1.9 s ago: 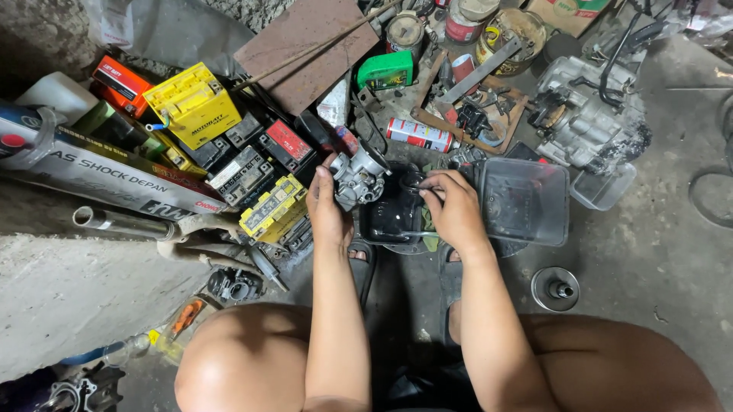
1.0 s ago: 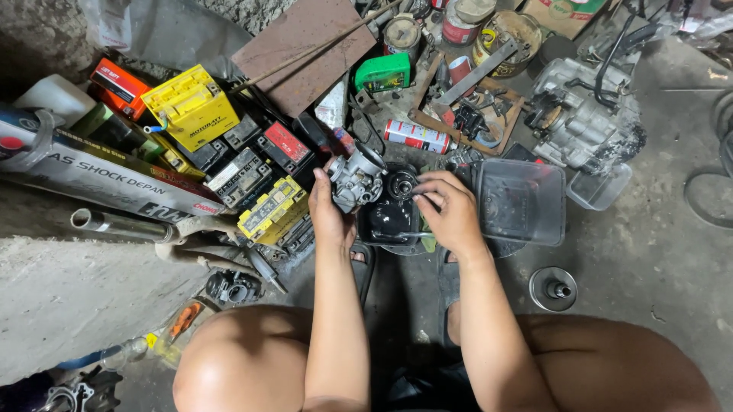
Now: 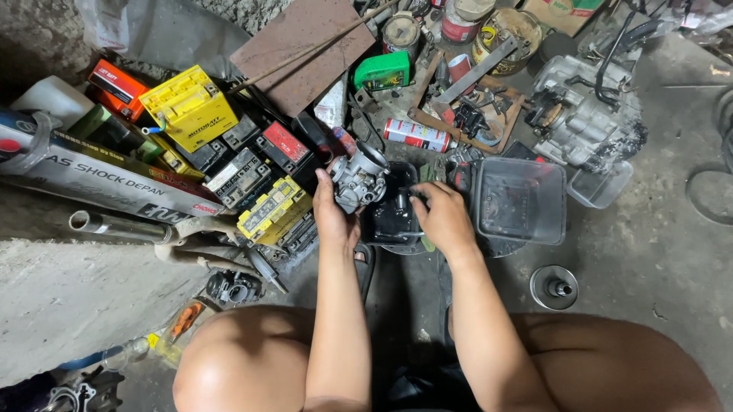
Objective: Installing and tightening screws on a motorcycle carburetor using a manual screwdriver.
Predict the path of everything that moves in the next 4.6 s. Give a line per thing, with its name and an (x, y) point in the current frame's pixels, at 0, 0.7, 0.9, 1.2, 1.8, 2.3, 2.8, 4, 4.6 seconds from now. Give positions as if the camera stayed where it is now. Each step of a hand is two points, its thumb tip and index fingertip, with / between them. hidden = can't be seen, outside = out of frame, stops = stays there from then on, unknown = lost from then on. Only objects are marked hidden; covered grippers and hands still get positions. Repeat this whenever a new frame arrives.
silver carburetor: (359, 181) (395, 188) (406, 184) (411, 189) (418, 187) (418, 183) (416, 179) (434, 190) (384, 167)
green-handled metal file: (401, 233) (401, 233) (401, 233) (401, 233) (401, 233) (401, 233) (401, 233) (401, 233) (420, 236)
left hand: (318, 168)/(337, 159) (388, 188)/(378, 176) (376, 176)/(381, 161) (371, 168)/(366, 183) (348, 170)/(317, 153) (355, 155)/(385, 162) (381, 171)/(382, 161) (448, 235)/(424, 162) (405, 188)/(366, 162)
right hand: (415, 200)/(414, 189) (419, 190)/(421, 181) (435, 188)/(438, 181) (443, 187)/(445, 184) (453, 185)/(455, 182) (453, 184)/(459, 182) (446, 189)/(460, 159) (470, 177)/(468, 152) (433, 242)/(437, 226)

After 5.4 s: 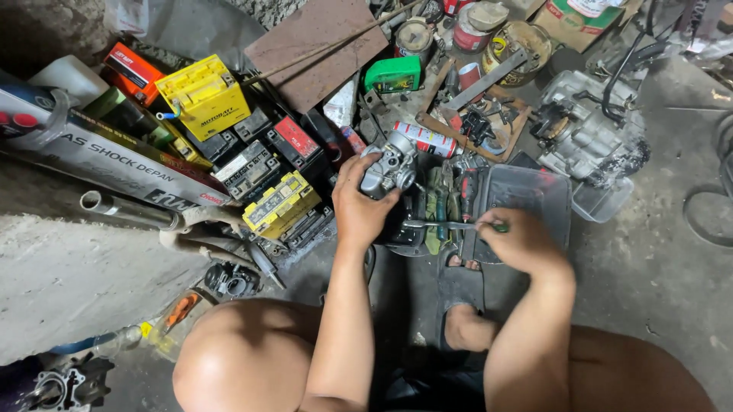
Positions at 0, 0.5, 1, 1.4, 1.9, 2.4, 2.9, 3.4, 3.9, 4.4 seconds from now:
silver carburetor: (389, 167) (415, 181) (417, 185) (417, 186) (424, 190) (424, 185) (421, 180) (424, 193) (427, 193) (423, 198)
green-handled metal file: (455, 225) (441, 195) (451, 182) (454, 183) (466, 175) (474, 170) (474, 198) (479, 188) (500, 182) (493, 185)
left hand: (400, 192)/(380, 154) (419, 208)/(411, 164) (419, 210)/(408, 172) (418, 213)/(405, 167) (423, 222)/(400, 166) (421, 218)/(394, 150) (419, 211)/(383, 139) (416, 224)/(394, 139) (416, 230)/(402, 147) (413, 229)/(401, 151)
right hand: (480, 229)/(478, 227) (462, 210)/(456, 204) (464, 199)/(461, 195) (467, 202)/(464, 196) (476, 192)/(474, 189) (488, 190)/(487, 189) (478, 214)/(481, 208) (496, 198)/(495, 191) (516, 192)/(514, 190) (511, 196)/(508, 192)

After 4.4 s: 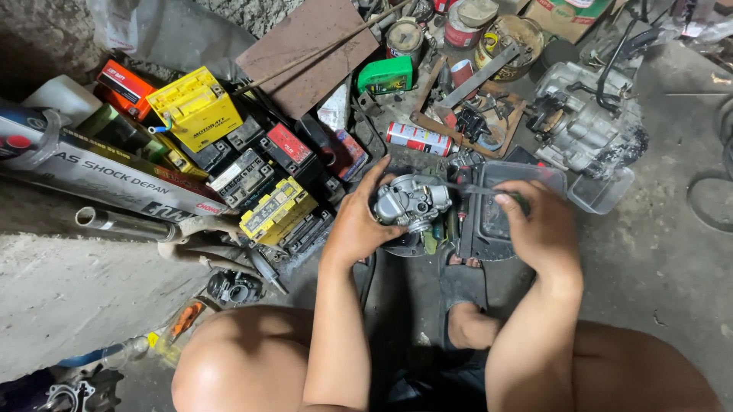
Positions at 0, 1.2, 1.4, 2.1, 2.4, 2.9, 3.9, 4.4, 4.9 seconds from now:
silver carburetor: (411, 203) (365, 167) (372, 176) (375, 179) (388, 186) (396, 189) (408, 191) stops
green-handled metal file: (471, 189) (399, 216) (393, 224) (413, 237) stops
clear plastic container: (522, 201) (522, 201) (522, 201) (528, 203) (532, 203) (540, 182) (543, 208) (553, 213) (546, 217)
left hand: (402, 234)/(387, 158) (390, 193)/(338, 148) (391, 201)/(336, 149) (402, 203)/(344, 150) (417, 211)/(376, 156) (422, 218)/(390, 160) (431, 218)/(402, 163) (432, 221)/(402, 164) (433, 225)/(407, 167)
right hand: (498, 197)/(496, 193) (410, 224)/(413, 225) (397, 236)/(412, 221) (476, 214)/(485, 210) (468, 175)/(483, 170) (481, 170)/(489, 166) (488, 223)/(499, 213) (489, 182)/(510, 179) (473, 175)/(473, 173)

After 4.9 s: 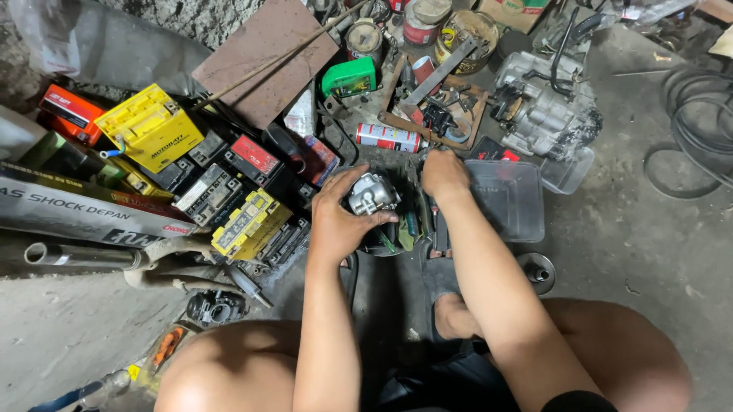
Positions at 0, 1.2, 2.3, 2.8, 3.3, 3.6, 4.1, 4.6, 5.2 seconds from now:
silver carburetor: (372, 195) (370, 190) (392, 213) stops
red and black screwdriver: (434, 207) (432, 180) (392, 165) (366, 168) (349, 167) (351, 170) (337, 187) (343, 193) (321, 170)
left hand: (398, 221)/(367, 167) (399, 216)/(365, 162) (412, 239)/(386, 180) (407, 241)/(390, 194) (405, 247)/(393, 193) (409, 247)/(389, 187) (406, 241)/(386, 191) (408, 251)/(394, 202) (406, 245)/(386, 201)
right hand: (436, 169)/(436, 167) (425, 189)/(432, 174) (395, 178)/(407, 140) (379, 187)/(379, 158) (382, 195)/(376, 103) (387, 187)/(389, 124) (374, 175)/(392, 148) (395, 178)/(401, 167) (389, 151)/(377, 125)

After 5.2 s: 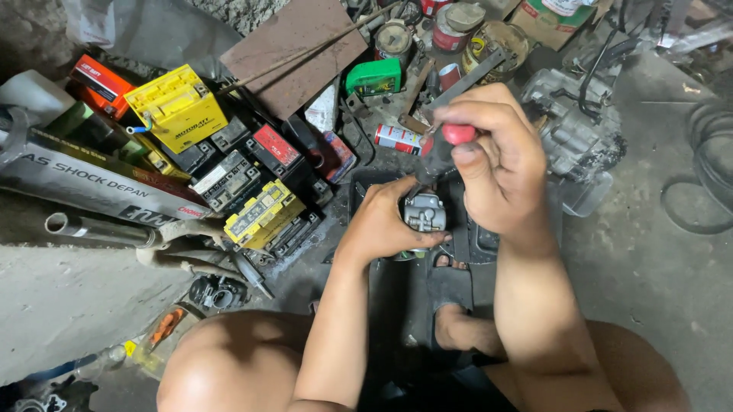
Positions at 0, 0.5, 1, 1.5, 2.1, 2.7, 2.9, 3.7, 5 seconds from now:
silver carburetor: (425, 213) (425, 214) (429, 220) (432, 224) (436, 228) (434, 225) (430, 221) (406, 200) (420, 193)
red and black screwdriver: (447, 147) (465, 165) (459, 172) (466, 185) (459, 178) (473, 169) (473, 173) (456, 162) (446, 159)
left hand: (439, 242)/(423, 196) (436, 238)/(424, 188) (442, 246)/(432, 195) (444, 254)/(434, 200) (448, 261)/(441, 198) (447, 256)/(437, 186) (447, 251)/(431, 183) (428, 227)/(404, 161) (449, 232)/(414, 165)
right hand: (455, 143)/(443, 116) (480, 156)/(470, 148) (486, 161)/(458, 160) (497, 174)/(464, 178) (456, 175)/(453, 152) (479, 189)/(486, 113) (439, 206)/(442, 159) (440, 176)/(432, 172) (437, 168)/(429, 170)

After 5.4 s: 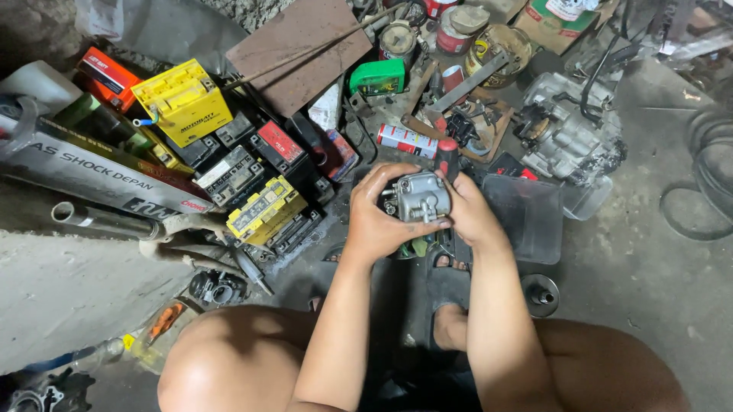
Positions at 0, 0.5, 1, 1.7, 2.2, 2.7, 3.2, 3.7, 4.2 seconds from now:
silver carburetor: (419, 198) (425, 206) (430, 213) (430, 216) (428, 216) (419, 210) (422, 212) (427, 213) (429, 215)
red and black screwdriver: (447, 161) (565, 172) (531, 165) (482, 160) (484, 156) (454, 165) (455, 168) (458, 165) (469, 167)
left hand: (445, 225)/(416, 172) (445, 234)/(431, 173) (449, 244)/(439, 188) (448, 245)/(434, 192) (446, 238)/(429, 194) (436, 231)/(422, 189) (439, 234)/(426, 190) stops
right hand: (440, 169)/(434, 183) (629, 198)/(518, 192) (590, 181)/(490, 192) (469, 175)/(472, 132) (460, 164)/(487, 141) (473, 107)/(446, 155) (473, 109)/(452, 159) (471, 113)/(453, 160) (480, 120)/(470, 167)

